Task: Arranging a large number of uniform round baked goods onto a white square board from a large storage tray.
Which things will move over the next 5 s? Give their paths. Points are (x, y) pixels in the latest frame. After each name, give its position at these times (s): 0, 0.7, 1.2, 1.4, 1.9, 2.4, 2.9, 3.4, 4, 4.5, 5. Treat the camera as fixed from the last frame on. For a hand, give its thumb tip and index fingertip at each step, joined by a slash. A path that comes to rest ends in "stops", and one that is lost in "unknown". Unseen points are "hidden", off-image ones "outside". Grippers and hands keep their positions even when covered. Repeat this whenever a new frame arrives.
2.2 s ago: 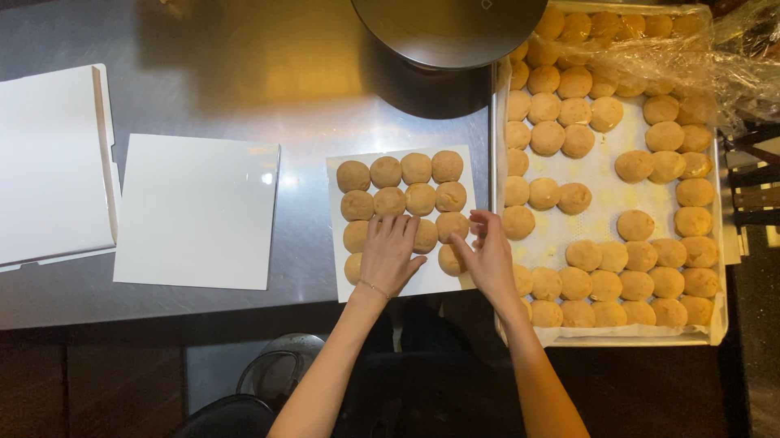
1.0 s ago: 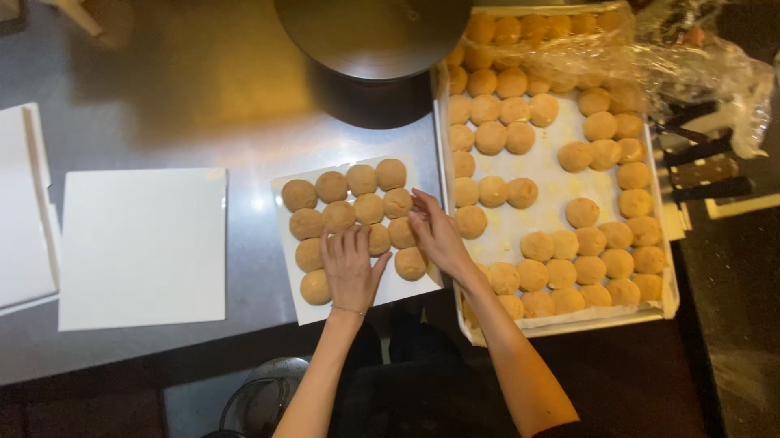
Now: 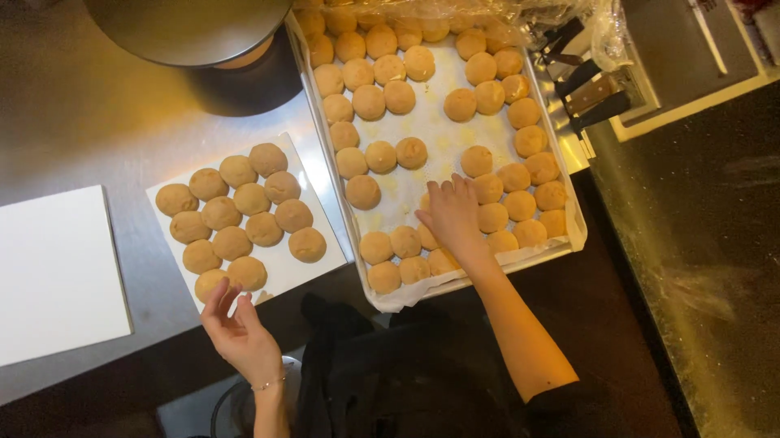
round golden bun: (414, 270) (414, 270) (414, 270) (414, 270) (414, 270) (414, 270) (414, 270) (414, 270) (414, 270) (349, 272) (267, 274)
left hand: (241, 299)/(221, 287) (256, 314)/(236, 300) (263, 299)/(243, 287) (277, 304)/(256, 292) (496, 267)/(493, 244) (485, 260)/(487, 241) (494, 299)/(496, 282) (448, 297)/(449, 276) (423, 281)/(394, 257) (419, 281)/(396, 255) (282, 279)/(247, 265)
right hand: (419, 210)/(433, 184) (381, 244)/(385, 214) (558, 170)/(563, 148) (555, 182)/(561, 161) (553, 223)/(561, 207) (559, 251)/(557, 239) (493, 255)/(504, 229) (495, 248)/(502, 232) (568, 234)/(575, 215) (539, 217)/(540, 203) (321, 260)/(319, 230)

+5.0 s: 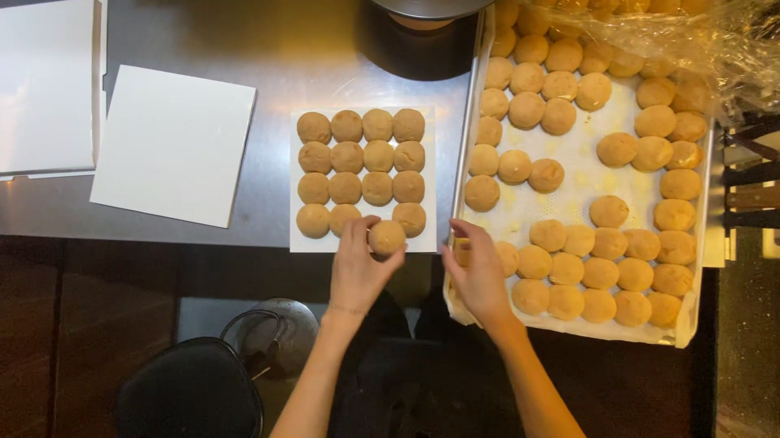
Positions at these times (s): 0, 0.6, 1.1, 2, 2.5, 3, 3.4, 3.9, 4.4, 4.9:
round golden bun: (386, 237) (328, 166) (388, 97) (392, 118) stops
round golden-brown bun: (408, 124) (408, 124) (446, 104) (451, 118) (379, 210) (372, 216) stops
left hand: (407, 250)/(383, 222) (349, 179)/(327, 153) (407, 114)/(389, 86) (381, 94)/(386, 91) (296, 221)/(291, 201) (347, 233)/(345, 204) (348, 239)/(339, 207) (376, 255)/(378, 217) (365, 244)/(367, 212) (286, 227)/(289, 209)
right hand: (447, 248)/(460, 220) (399, 130)/(421, 102) (426, 110)/(452, 87) (439, 107)/(451, 105) (373, 217)/(389, 187) (367, 237)/(370, 204) (368, 236)/(370, 206) (410, 231)/(423, 210) (415, 230)/(437, 211) (420, 234)/(443, 222)

